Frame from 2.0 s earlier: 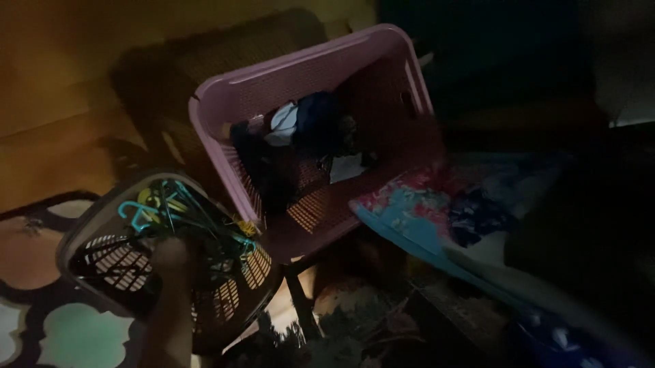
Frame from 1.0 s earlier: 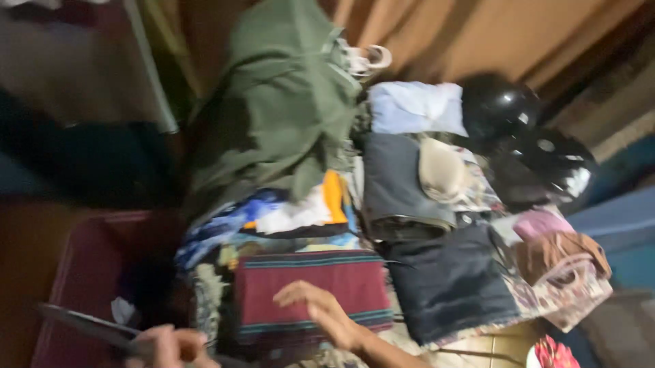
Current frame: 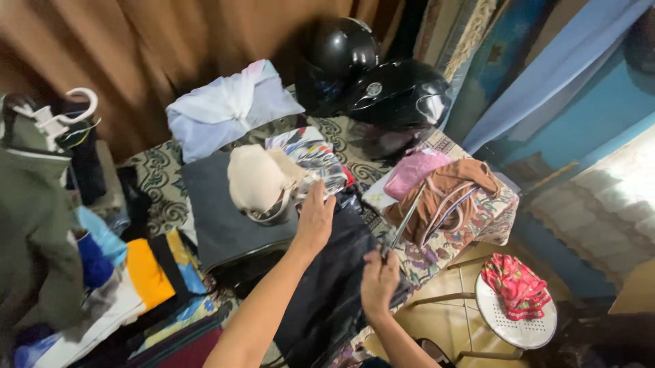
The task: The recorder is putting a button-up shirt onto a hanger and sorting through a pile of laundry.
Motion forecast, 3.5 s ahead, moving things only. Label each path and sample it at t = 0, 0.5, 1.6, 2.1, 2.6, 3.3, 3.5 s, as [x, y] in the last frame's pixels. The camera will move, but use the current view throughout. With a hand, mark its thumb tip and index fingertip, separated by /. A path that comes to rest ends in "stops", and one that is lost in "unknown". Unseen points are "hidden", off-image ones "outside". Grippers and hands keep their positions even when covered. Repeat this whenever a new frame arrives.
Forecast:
black plastic hanger: [393, 243] [376, 234] [553, 148] [553, 209] [538, 221] [523, 234] [517, 242]
light blue patterned button-up shirt: hidden hidden [431, 200] [415, 252] [416, 268] [418, 287] [407, 290]
beige bra: [261, 181] [261, 181] [261, 181] [302, 163] [306, 154] [213, 219] [226, 209]
left hand: [329, 210]/[330, 197] [314, 240]/[320, 207] [316, 229]/[311, 206] [287, 206]/[268, 178] [295, 165]/[292, 154] [175, 206]/[178, 210] [211, 194]/[185, 192]
right hand: [376, 254]/[375, 250] [346, 221]/[351, 222] [482, 162]/[477, 148] [485, 228]/[476, 214] unknown

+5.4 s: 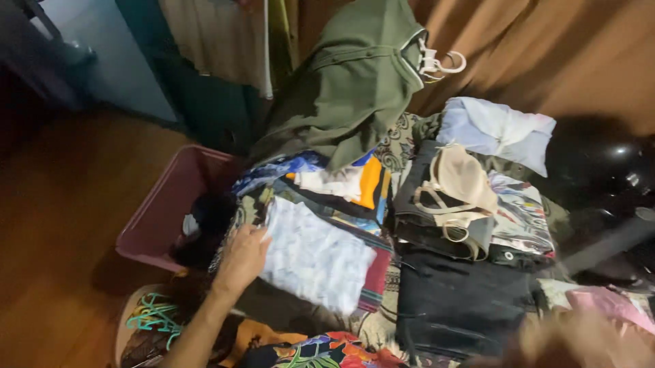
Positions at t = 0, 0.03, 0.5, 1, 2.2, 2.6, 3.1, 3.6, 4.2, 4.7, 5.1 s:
black plastic hanger: [599, 254] [615, 276] [526, 302] [385, 343] [293, 230] [291, 234] [289, 232] [314, 222] [366, 200] [420, 173] [448, 181]
light blue patterned button-up shirt: [315, 256] [319, 256] [310, 251] [306, 250] [319, 255] [319, 255] [321, 259] [298, 273] [271, 243] [309, 252] [363, 260]
left hand: [269, 239]/[264, 238] [269, 240]/[264, 235] [267, 230]/[262, 214] [261, 224]/[256, 210] [263, 233]/[261, 231] [260, 239]/[259, 235] [260, 238]/[258, 237] [279, 222]/[283, 223] [287, 186]/[294, 179] [256, 208]/[253, 194] [284, 229]/[289, 220]

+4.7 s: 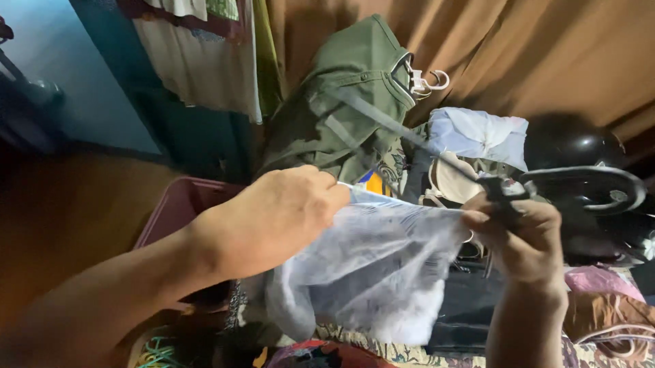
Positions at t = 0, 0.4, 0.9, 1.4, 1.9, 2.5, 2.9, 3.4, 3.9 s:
black plastic hanger: [466, 179] [481, 184] [314, 285] [314, 286] [319, 291] [397, 270] [390, 281] [372, 262] [362, 267]
light blue patterned button-up shirt: [366, 266] [411, 267] [357, 265] [361, 270] [363, 272] [346, 292] [342, 298] [352, 294] [355, 294]
left hand: [328, 229]/[325, 217] [349, 246]/[347, 237] [285, 292]/[288, 284] [286, 310]/[287, 308] [292, 317]/[290, 315] [292, 339]/[288, 341] [333, 261]/[325, 256] [338, 251]/[337, 242] [321, 273]/[323, 270]
right hand: [473, 224]/[473, 222] [498, 209]/[498, 208] [314, 292]/[318, 290] [307, 313]/[307, 307] [305, 316]/[310, 319] [405, 292]/[402, 286] [361, 273]/[366, 280] [346, 255]/[343, 260] [332, 273]/[331, 276]

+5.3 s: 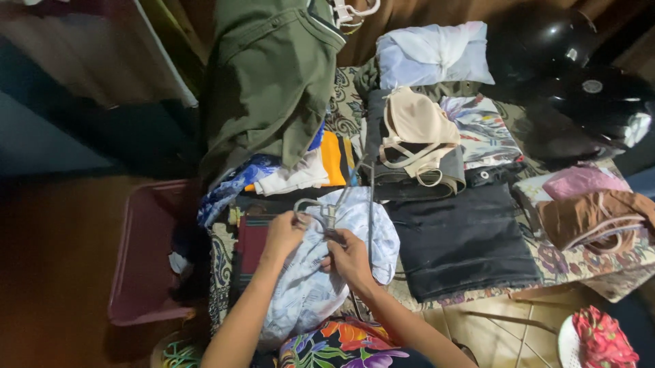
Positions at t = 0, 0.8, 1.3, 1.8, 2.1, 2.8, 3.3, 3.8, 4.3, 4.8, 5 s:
black plastic hanger: [350, 230] [393, 218] [375, 199] [318, 248] [321, 250] [358, 219] [338, 214] [338, 212] [333, 228] [339, 229] [342, 229]
light blue patterned button-up shirt: [322, 264] [339, 251] [326, 256] [338, 241] [336, 243] [323, 256] [313, 260] stops
left hand: [304, 214]/[296, 220] [337, 247]/[324, 229] [320, 270]/[321, 261] [291, 276]/[292, 270] [302, 280]/[303, 273] [327, 281]/[324, 277] [276, 260]/[277, 259] [279, 267]/[283, 259] [280, 259]/[278, 258] [282, 266]/[279, 261] [263, 253]/[267, 252]
right hand: [329, 244]/[328, 234] [381, 233]/[387, 239] [362, 203]/[366, 209] [308, 270]/[308, 267] [310, 276]/[314, 276] [366, 217]/[379, 189] [336, 201]/[342, 173] [332, 162]/[348, 174] [316, 200]/[325, 200] [330, 193]/[338, 197] [332, 195]/[339, 199]

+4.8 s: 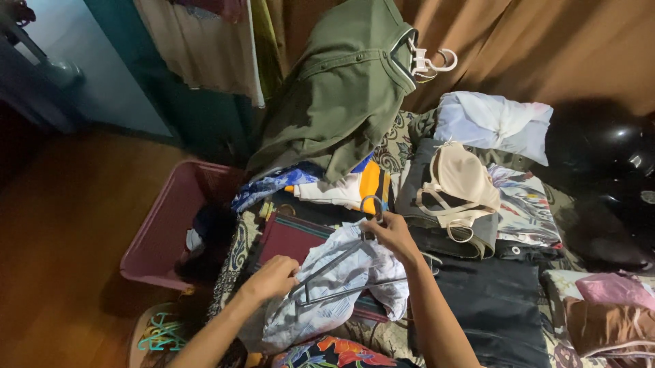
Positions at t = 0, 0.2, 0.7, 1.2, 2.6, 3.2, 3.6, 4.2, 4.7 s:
black plastic hanger: [362, 261] [365, 261] [365, 264] [437, 307] [377, 267] [419, 245] [555, 134] [593, 97] [403, 165]
light blue patterned button-up shirt: [333, 281] [327, 281] [325, 281] [353, 282] [342, 281] [339, 272] [350, 210] [274, 173] [281, 207]
left hand: [296, 278]/[294, 271] [281, 258]/[286, 259] [277, 271]/[283, 266] [344, 258]/[334, 262] [363, 234]/[358, 228] [334, 241]/[331, 215] [316, 87]/[291, 92] outside [218, 87]/[197, 76]
right hand: [365, 223]/[370, 229] [366, 226]/[370, 231] [365, 225]/[369, 231] [437, 268]/[444, 276] [399, 240]/[389, 249] [440, 212]/[433, 208] outside/[593, 2] outside [416, 207]/[412, 186]

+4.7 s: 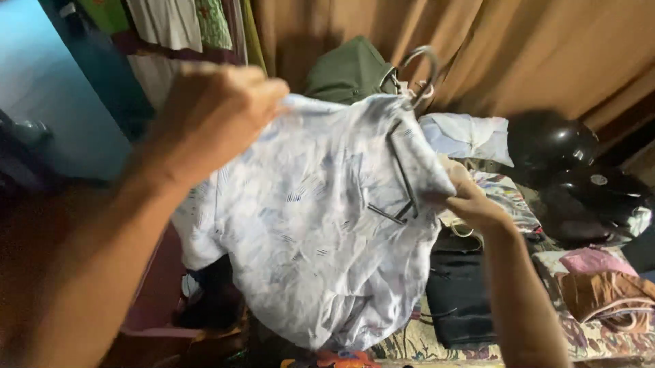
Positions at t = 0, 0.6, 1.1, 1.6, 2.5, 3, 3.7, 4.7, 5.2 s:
black plastic hanger: [409, 169] [580, 121] [435, 104] [346, 211] stops
light blue patterned button-up shirt: [322, 210] [402, 183] [357, 212] [339, 281] [343, 279] stops
left hand: [288, 109]/[271, 103] [244, 59]/[239, 16] [288, 96]/[279, 90] [310, 243]/[307, 223] [335, 294]/[332, 291] [349, 280]/[345, 262] [343, 251]/[341, 241] [357, 276]/[357, 260] [354, 279]/[350, 278]
right hand: [427, 201]/[419, 186] [571, 216]/[567, 217] [536, 95]/[531, 106] [374, 248]/[371, 249] [358, 258]/[359, 259] [358, 269]/[358, 273] [364, 260]/[364, 269] [364, 263]/[362, 268] [369, 262]/[366, 264]

